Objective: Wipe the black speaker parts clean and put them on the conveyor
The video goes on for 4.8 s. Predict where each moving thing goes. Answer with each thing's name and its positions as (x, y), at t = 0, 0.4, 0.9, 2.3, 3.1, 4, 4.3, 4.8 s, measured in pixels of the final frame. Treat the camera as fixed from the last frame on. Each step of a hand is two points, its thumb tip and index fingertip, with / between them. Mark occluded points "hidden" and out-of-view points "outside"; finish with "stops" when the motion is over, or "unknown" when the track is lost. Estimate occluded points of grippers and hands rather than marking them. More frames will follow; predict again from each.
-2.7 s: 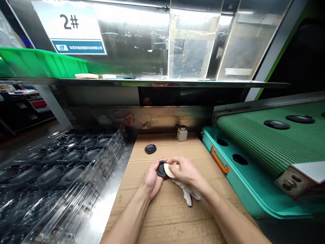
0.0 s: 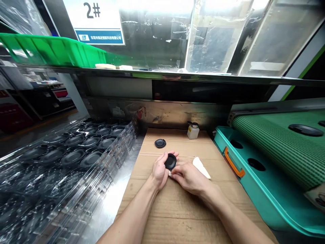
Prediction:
round cream sponge pad: (201, 167) (201, 167) (198, 170) (193, 156) stops
white cloth glove: (170, 174) (169, 176) (193, 196) stops
round black speaker part: (170, 161) (170, 161) (167, 160) (177, 161) (183, 166) (160, 164) (158, 165) hidden
left hand: (169, 152)/(174, 152) (168, 152)/(173, 151) (163, 150)/(170, 150) (182, 164)/(174, 147) (192, 174)/(182, 149) (164, 169)/(161, 148) (163, 172)/(159, 148) (238, 134)/(230, 127)
right hand: (174, 172)/(172, 176) (173, 175)/(171, 177) (190, 158)/(195, 163) (192, 156)/(193, 153) (192, 156)/(193, 153) (192, 156)/(193, 153) (191, 156)/(192, 153) (194, 155)/(195, 149)

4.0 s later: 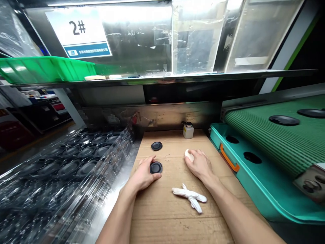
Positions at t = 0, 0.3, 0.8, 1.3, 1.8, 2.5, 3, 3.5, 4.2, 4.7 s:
round cream sponge pad: (188, 155) (188, 156) (189, 156) (191, 156) (192, 155) (160, 162) (163, 160) (163, 157) (187, 157) (187, 156)
round black speaker part: (284, 121) (284, 121) (284, 121) (290, 113) (167, 162) (169, 159) hidden hidden (163, 161) (163, 160)
left hand: (160, 172)/(156, 151) (160, 175)/(155, 152) (226, 131)/(220, 125) (317, 116)/(296, 109) (174, 159)/(175, 155) (159, 153)/(171, 153) (161, 152)/(172, 154) (160, 152)/(170, 152) (158, 150)/(169, 153) (159, 153)/(167, 153)
right hand: (188, 157)/(189, 153) (188, 157)/(189, 153) (189, 155)/(191, 150) (189, 155)/(191, 146) (191, 160)/(191, 154) (165, 169)/(161, 160) (167, 167)/(163, 158) (164, 167)/(161, 159) (187, 158)/(187, 153) (186, 161)/(189, 152)

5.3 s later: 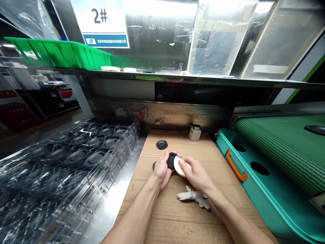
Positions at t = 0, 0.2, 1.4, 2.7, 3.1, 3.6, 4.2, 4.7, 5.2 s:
round cream sponge pad: (180, 166) (180, 164) (181, 159) (190, 156) (191, 159) stops
round black speaker part: (172, 161) (173, 161) (177, 165) (175, 161) (174, 160) (175, 159) (185, 164) (185, 173) (185, 171)
left hand: (170, 151)/(176, 152) (171, 152)/(178, 153) (175, 155)/(182, 156) (170, 153)/(177, 153) (169, 152)/(177, 152) (174, 153)/(174, 150) (194, 172)/(184, 150) (193, 175)/(189, 173) (190, 176)/(186, 157)
right hand: (182, 161)/(181, 164) (181, 161)/(181, 162) (183, 158)/(183, 156) (191, 154)/(191, 150) (191, 157)/(193, 156) stops

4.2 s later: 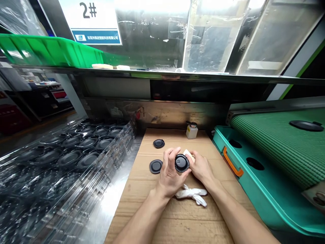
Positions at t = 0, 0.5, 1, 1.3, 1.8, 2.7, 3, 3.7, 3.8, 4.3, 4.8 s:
round cream sponge pad: (188, 155) (188, 157) (188, 158) (187, 157) (187, 156) (190, 154) (190, 154) (169, 166) (172, 154) stops
round black speaker part: (181, 163) (182, 172) (181, 169) (160, 141) (159, 142) stops
round black speaker part: (306, 125) (306, 125) (306, 125) (306, 125) (306, 125) (320, 117) (261, 124) (178, 158) (169, 162) (171, 161) (169, 159)
left hand: (190, 171)/(180, 149) (190, 173)/(186, 172) (187, 174)/(182, 155) (165, 144)/(158, 129) (165, 145)/(160, 132) outside/(307, 120) (274, 120)/(257, 120) (166, 152)/(175, 149) (165, 153)/(174, 148) stops

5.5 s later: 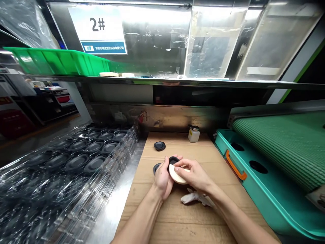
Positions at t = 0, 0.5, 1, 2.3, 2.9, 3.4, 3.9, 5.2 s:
round cream sponge pad: (178, 175) (186, 172) (177, 165) (179, 165) (196, 153) (194, 158) (189, 155) (189, 160)
round black speaker part: (174, 164) (175, 166) (174, 166) (171, 163) (178, 167) (186, 171) (174, 161) (160, 156)
left hand: (169, 156)/(176, 155) (172, 158)/(179, 157) (172, 158)/(180, 156) (167, 156)/(175, 153) (175, 157)/(181, 156) (196, 179)/(180, 153) (178, 160)/(174, 152) (164, 156)/(156, 149)
right hand: (178, 168)/(175, 169) (183, 167)/(179, 168) (181, 162)/(178, 156) (181, 163)/(178, 154) (197, 151)/(196, 147) (195, 155)/(196, 155) (190, 154)/(188, 149) (191, 158)/(190, 154)

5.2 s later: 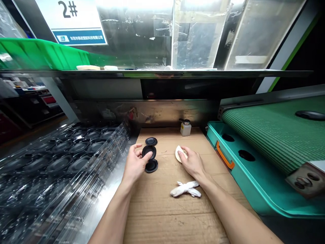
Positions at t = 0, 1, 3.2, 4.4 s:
round cream sponge pad: (180, 154) (180, 154) hidden (167, 162)
round black speaker part: (149, 152) (149, 163) hidden (145, 169)
round black speaker part: (310, 115) (310, 115) outside (165, 155)
left hand: (152, 152)/(144, 145) (155, 169)/(154, 157) (323, 118)/(308, 101) (164, 151)/(172, 150)
right hand: (181, 152)/(180, 148) (181, 153)/(180, 148) (195, 149)/(190, 149) (167, 164)/(164, 155)

